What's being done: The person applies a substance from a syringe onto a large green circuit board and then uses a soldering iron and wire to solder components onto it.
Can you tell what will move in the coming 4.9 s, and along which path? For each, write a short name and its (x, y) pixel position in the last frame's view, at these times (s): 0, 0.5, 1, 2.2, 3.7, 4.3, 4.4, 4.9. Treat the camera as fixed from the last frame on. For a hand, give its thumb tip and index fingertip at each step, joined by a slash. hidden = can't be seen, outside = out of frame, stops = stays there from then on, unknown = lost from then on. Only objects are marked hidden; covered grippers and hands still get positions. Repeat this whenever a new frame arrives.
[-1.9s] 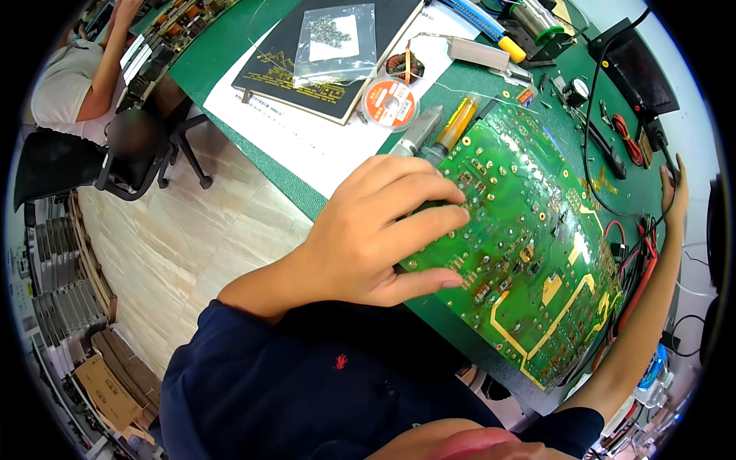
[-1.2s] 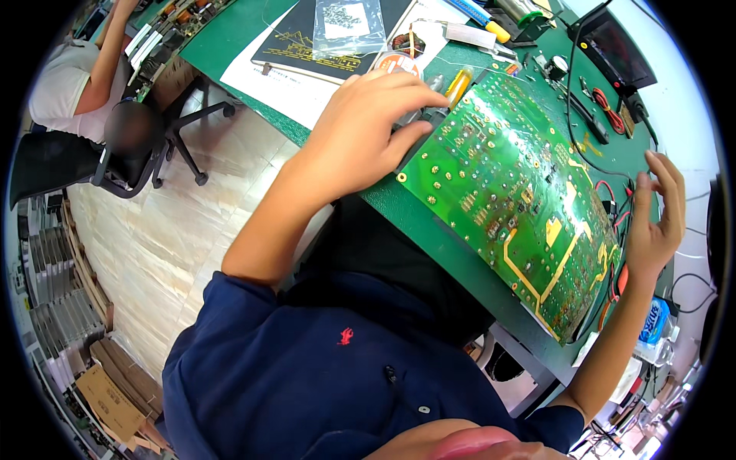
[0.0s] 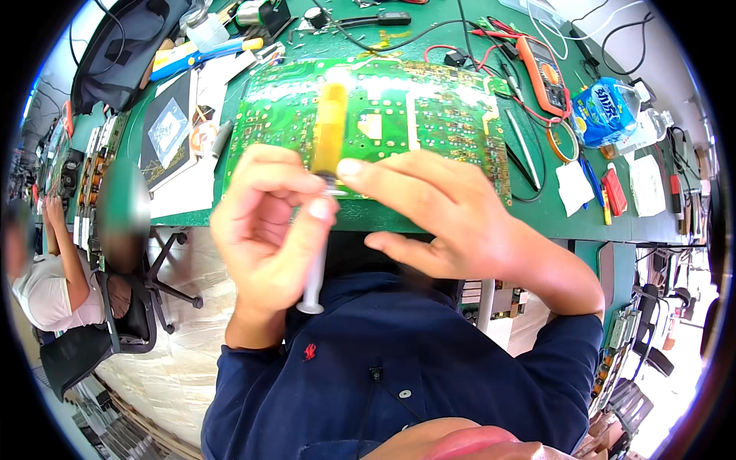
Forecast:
yellow flux syringe: (327, 161) (443, 193) (461, 227) (444, 233) (452, 236) (450, 265) (448, 265) (440, 333)
small translucent syringe cap: (338, 76) (346, 165) (356, 263) (362, 240) (495, 225) (477, 279) (473, 288) (456, 328)
left hand: (323, 205)/(313, 181) (373, 214)/(347, 143) (386, 261)/(351, 237) (383, 247)/(372, 227) (457, 241)/(437, 224) (466, 271)/(433, 255) (465, 277)/(432, 261) (432, 329)/(421, 347)
right hand: (385, 234)/(346, 171) (468, 216)/(422, 174) (505, 188)/(450, 201) (461, 237)/(432, 196) (442, 238)/(516, 229) (469, 227)/(486, 242) (456, 230)/(480, 247) (439, 337)/(482, 288)

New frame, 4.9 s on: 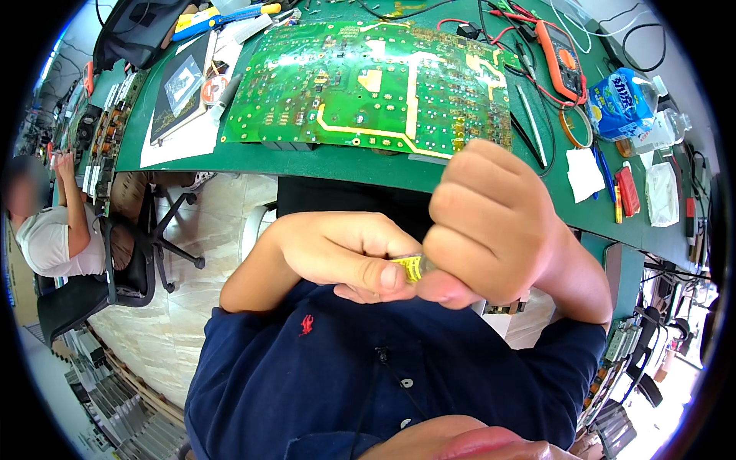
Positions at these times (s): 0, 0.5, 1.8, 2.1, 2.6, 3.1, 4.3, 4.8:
yellow flux syringe: (407, 268) (388, 213) (389, 187) (391, 192) (366, 133) (403, 22) (454, 8) (460, 21)
small translucent syringe cap: (427, 266) (413, 195) (546, 59) (520, 92) stops
left hand: (403, 268)/(395, 297) (385, 221)/(382, 248) (381, 191)/(373, 228) (389, 199)/(381, 233) (370, 140)/(397, 119) outside/(430, 3) outside outside
right hand: (408, 275)/(465, 233) (415, 220)/(453, 194) (543, 73)/(533, 53) (525, 99)/(516, 83) (537, 85)/(532, 69) (518, 54)/(517, 44) outside outside

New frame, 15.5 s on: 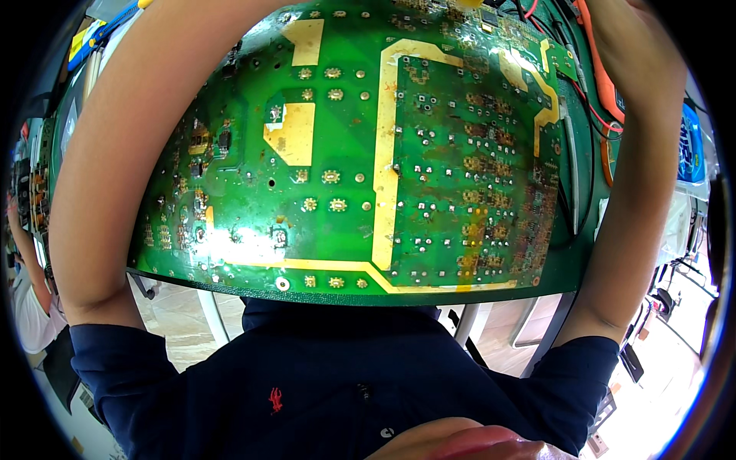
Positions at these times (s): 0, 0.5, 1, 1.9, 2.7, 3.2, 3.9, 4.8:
yellow flux syringe: (469, 2) hidden hidden hidden outside outside outside outside
small translucent syringe cap: hidden hidden (569, 122) (562, 117) (557, 115) (560, 111) (605, 67) (564, 51)

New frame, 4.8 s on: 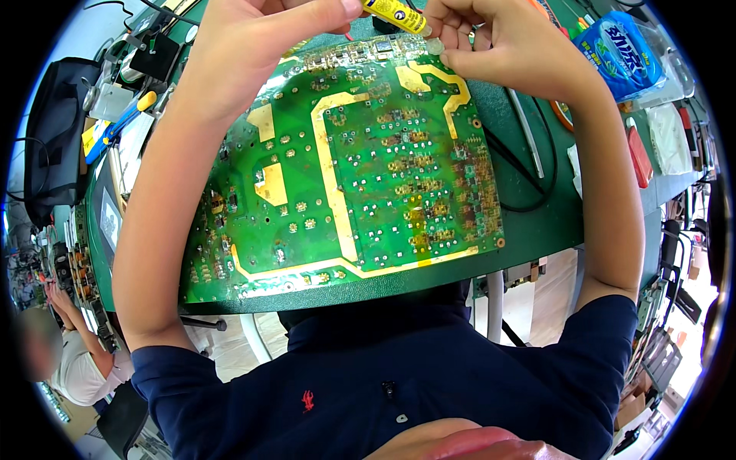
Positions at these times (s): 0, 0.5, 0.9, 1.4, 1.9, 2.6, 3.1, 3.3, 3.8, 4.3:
yellow flux syringe: (391, 11) (392, 14) (394, 15) outside outside outside outside outside stops
small translucent syringe cap: (435, 46) (437, 42) (434, 40) (442, 18) (437, 6) outside outside outside outside outside
left hand: (346, 2)/outside (352, 6)/outside (354, 8)/outside outside outside outside outside outside outside outside
right hand: (450, 54)/(443, 45) (449, 47)/(445, 37) (448, 46)/(446, 38) (447, 27)/(446, 19) (444, 12)/(441, 5) outside outside outside outside outside

